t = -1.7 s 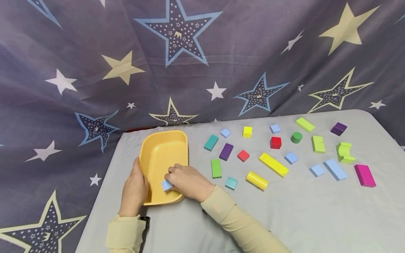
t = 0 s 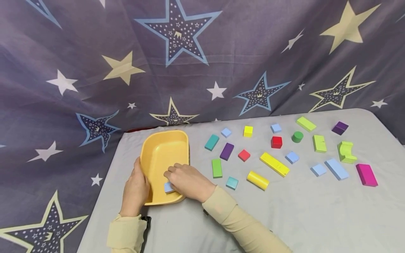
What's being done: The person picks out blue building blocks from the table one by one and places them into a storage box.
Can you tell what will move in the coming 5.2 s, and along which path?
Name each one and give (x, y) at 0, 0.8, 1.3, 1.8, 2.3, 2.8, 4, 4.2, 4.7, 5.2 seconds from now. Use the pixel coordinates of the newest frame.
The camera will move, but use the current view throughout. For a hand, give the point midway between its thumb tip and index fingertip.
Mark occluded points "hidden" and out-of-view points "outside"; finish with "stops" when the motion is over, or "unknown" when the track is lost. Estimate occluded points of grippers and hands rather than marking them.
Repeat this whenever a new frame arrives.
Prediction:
right hand: (166, 179) (168, 175) (168, 169) (171, 163) (177, 155) (183, 147) (198, 136) (200, 135) (206, 133) (209, 135)

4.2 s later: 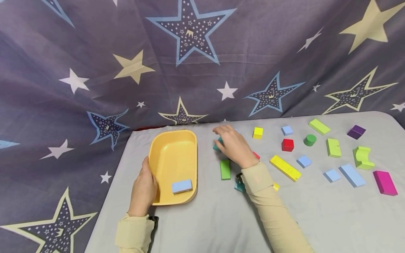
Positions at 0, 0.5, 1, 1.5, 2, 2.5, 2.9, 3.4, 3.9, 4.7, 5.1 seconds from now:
right hand: (209, 135) (215, 134) (218, 136) (218, 136) (218, 137) (220, 137) (222, 138) (224, 137) (229, 136) (221, 132) (218, 134)

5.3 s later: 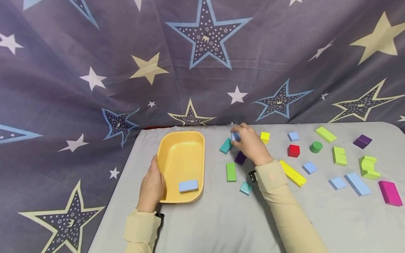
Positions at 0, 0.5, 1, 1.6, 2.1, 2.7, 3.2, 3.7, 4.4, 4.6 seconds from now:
small light blue square block: (235, 136) (232, 139) (228, 141) (219, 146) (211, 150) (203, 155) (197, 161) (191, 166) hidden hidden
right hand: (226, 137) (223, 139) (218, 142) (210, 146) (202, 150) (195, 155) (190, 161) (185, 166) (182, 169) (183, 170)

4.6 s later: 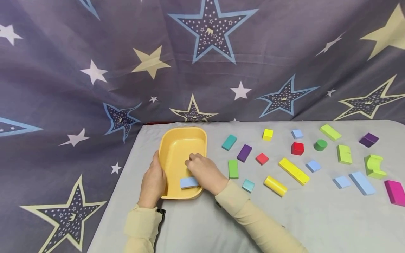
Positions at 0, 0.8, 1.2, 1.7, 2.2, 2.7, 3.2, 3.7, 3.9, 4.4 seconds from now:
right hand: (184, 166) (187, 168) (186, 167) (186, 166) (193, 163) (205, 160) (218, 159) (231, 155) (239, 152) (252, 150)

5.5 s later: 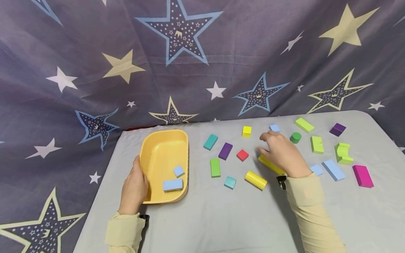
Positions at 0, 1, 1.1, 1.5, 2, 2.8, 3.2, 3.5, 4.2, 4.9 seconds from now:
small light blue square block: (289, 158) (289, 158) (289, 158) (289, 158) (288, 155) (287, 154) (285, 151) (286, 149) (283, 146) (272, 143)
right hand: (253, 144) (269, 148) (270, 149) (276, 151) (279, 156) (278, 157) (277, 153) (277, 151) (273, 148) (262, 144)

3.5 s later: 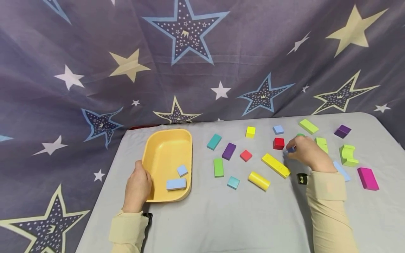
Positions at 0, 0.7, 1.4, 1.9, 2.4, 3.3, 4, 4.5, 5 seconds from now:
small light blue square block: (291, 150) (288, 146) (278, 143) (272, 142) (259, 142) (241, 141) (227, 143) (217, 145) (207, 149)
right hand: (281, 152) (277, 149) (266, 145) (262, 142) (251, 141) (233, 140) (219, 143) (208, 145) (199, 149)

